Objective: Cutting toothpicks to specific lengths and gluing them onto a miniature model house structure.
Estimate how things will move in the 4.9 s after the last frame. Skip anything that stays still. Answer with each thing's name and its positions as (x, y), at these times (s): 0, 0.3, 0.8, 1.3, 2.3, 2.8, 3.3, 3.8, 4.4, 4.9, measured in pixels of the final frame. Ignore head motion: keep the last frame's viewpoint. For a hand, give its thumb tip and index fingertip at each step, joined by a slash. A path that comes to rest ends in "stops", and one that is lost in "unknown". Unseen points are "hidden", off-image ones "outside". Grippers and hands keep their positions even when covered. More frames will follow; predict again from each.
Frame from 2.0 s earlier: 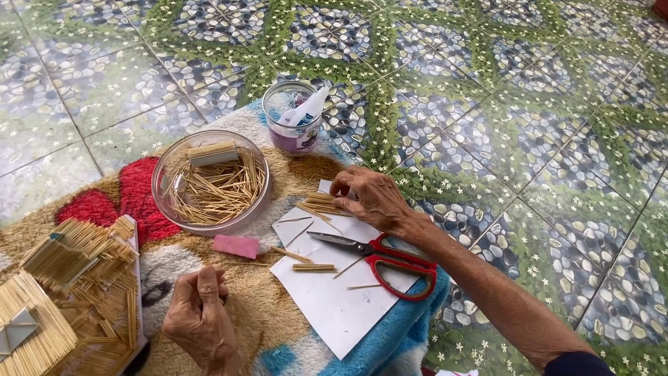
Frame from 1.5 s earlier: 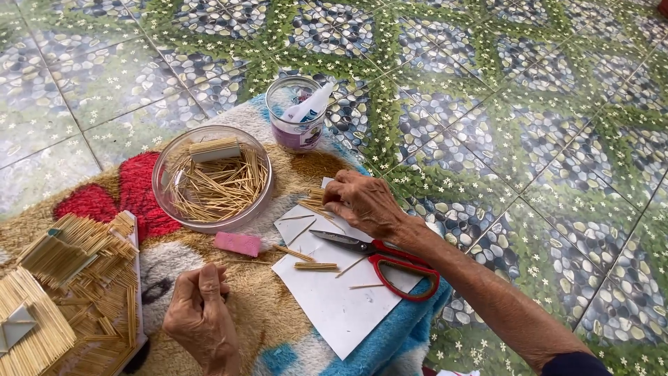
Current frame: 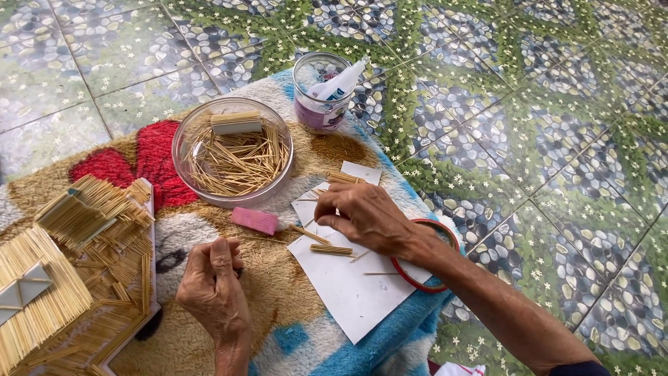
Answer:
few loose toothpicks: (322, 198) (322, 197) (335, 208) stops
left hand: (223, 242)/(232, 245) (225, 243)/(232, 244) (230, 241)/(237, 242) (238, 246)/(244, 249) stops
right hand: (322, 220)/(324, 224) (328, 222)/(331, 224) (323, 186)/(322, 188) (239, 147)/(258, 152) (237, 150)/(244, 162) (242, 153)/(251, 163) (232, 160)/(238, 162) (229, 167)/(243, 171) (235, 162)/(232, 160) (228, 155)/(219, 143)

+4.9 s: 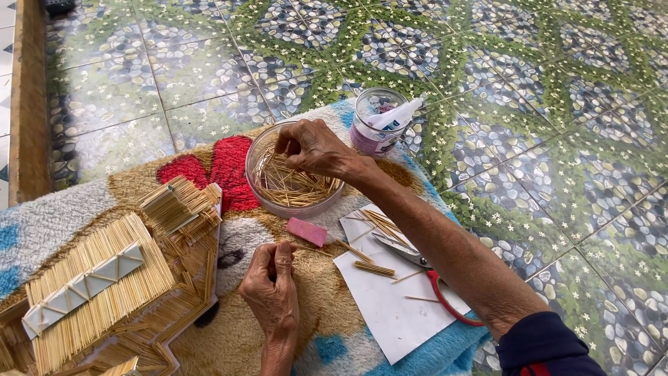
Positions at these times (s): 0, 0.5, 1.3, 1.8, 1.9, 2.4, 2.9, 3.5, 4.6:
small bunch of toothpicks: hidden hidden hidden hidden (280, 169) (279, 151) (283, 140) (290, 147) (286, 249)
left hand: (289, 246)/(290, 252) (289, 246)/(292, 253) (288, 245)/(290, 252) (289, 246)/(290, 253) (289, 245)/(290, 254) (288, 247)/(290, 252) (289, 247)/(289, 253) (275, 241)/(285, 240) (276, 250)/(287, 236)
right hand: (285, 166)/(279, 155) (287, 153)/(296, 161) (272, 174)/(285, 172) (273, 172)/(283, 175) (278, 170)/(289, 174) (281, 165)/(282, 161) (282, 154)/(282, 153) (287, 147)/(287, 153) (282, 261)/(289, 267)

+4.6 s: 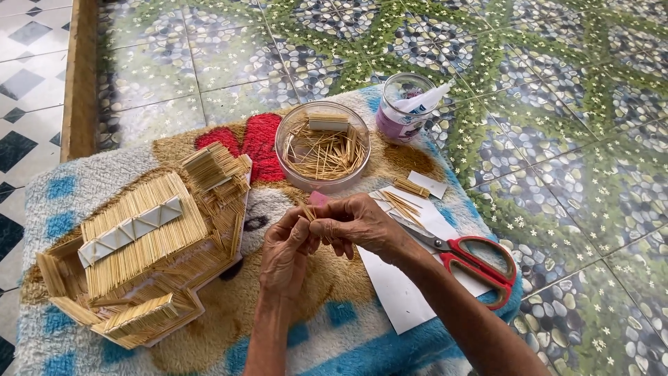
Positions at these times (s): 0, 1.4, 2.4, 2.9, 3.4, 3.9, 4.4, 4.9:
small bunch of toothpicks: (312, 219) (306, 217) (331, 224) (336, 221) (340, 212) stops
left hand: (302, 221)/(313, 210) (296, 211)/(307, 209) (339, 225)/(344, 230) (346, 233)/(345, 234) (341, 228)/(346, 226) (337, 225)/(344, 222) (342, 225)/(343, 225) (337, 224)/(341, 220)
right hand: (309, 226)/(315, 233) (324, 239)/(328, 230) (324, 265)/(322, 191) (335, 221)/(338, 216) (352, 195)/(345, 193) (342, 208)/(343, 204) (344, 207)/(345, 206) (346, 196)/(346, 186)

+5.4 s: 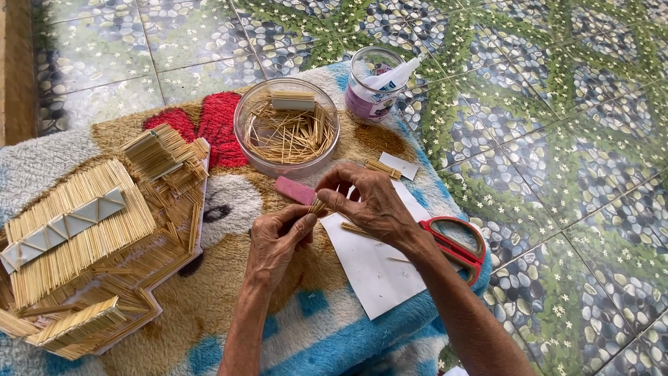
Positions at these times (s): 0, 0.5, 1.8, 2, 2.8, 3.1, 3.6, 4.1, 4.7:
small bunch of toothpicks: (316, 207) (316, 205) (306, 200) (303, 196) (302, 192) (303, 195) (301, 200) (303, 196) (297, 193)
left hand: (314, 217)/(318, 217) (313, 216)/(318, 215) (303, 214)/(305, 206) (297, 210)/(302, 205) (299, 211)/(303, 204) (305, 212)/(312, 207) (300, 205)/(311, 208) (307, 216)/(308, 206) (305, 210)/(309, 201)
right hand: (320, 192)/(322, 193) (319, 198)/(323, 197) (372, 164)/(375, 159) (407, 84)/(409, 84) (314, 185)/(304, 170) (308, 191)/(300, 177) (291, 187)/(291, 182) (306, 195)/(300, 181) (309, 191)/(312, 187)

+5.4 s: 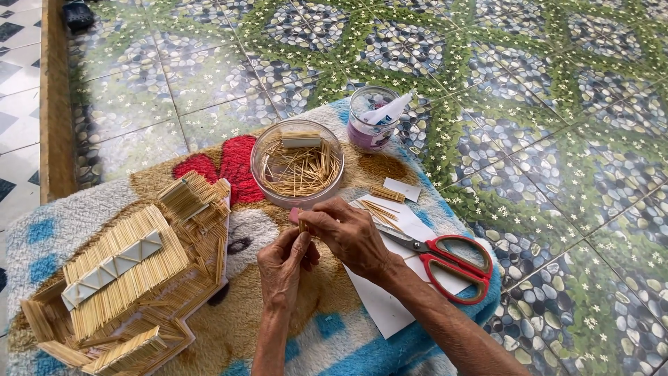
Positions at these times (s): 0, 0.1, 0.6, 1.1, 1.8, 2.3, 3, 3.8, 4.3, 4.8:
small bunch of toothpicks: (304, 226) (301, 227) (294, 220) (293, 220) (274, 226) (274, 227) (270, 225) (290, 221) (294, 218) (300, 220)
left hand: (308, 231)/(313, 225) (307, 228)/(311, 224) (300, 231)/(306, 231) (299, 229)/(306, 230) (276, 228)/(287, 225) (274, 226)/(284, 223) (273, 227)/(283, 222) (298, 226)/(304, 223) (301, 227)/(306, 229) (308, 228)/(310, 227)
right hand: (315, 219)/(313, 212) (315, 219)/(313, 212) (307, 219)/(298, 213) (305, 218)/(296, 214) (293, 250)/(300, 251) (300, 250)/(305, 249) (310, 260)/(314, 261) (304, 237)/(312, 250) (304, 219)/(308, 211) (308, 213)/(309, 213)

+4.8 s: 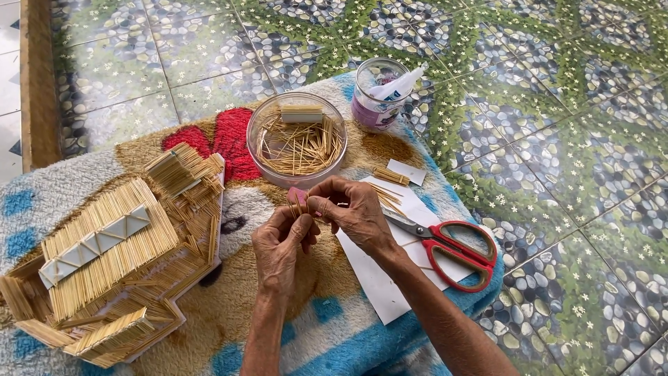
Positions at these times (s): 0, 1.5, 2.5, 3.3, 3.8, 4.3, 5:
left hand: (309, 215)/(311, 214) (299, 212)/(306, 216) (303, 213)/(308, 218) (298, 214)/(306, 215) (298, 214)/(305, 218) (302, 212)/(309, 219) (295, 212)/(302, 215)
right hand: (310, 199)/(310, 199) (323, 187)/(316, 185) (309, 202)/(311, 201) (309, 195)/(306, 195) (308, 202)/(308, 201) stops

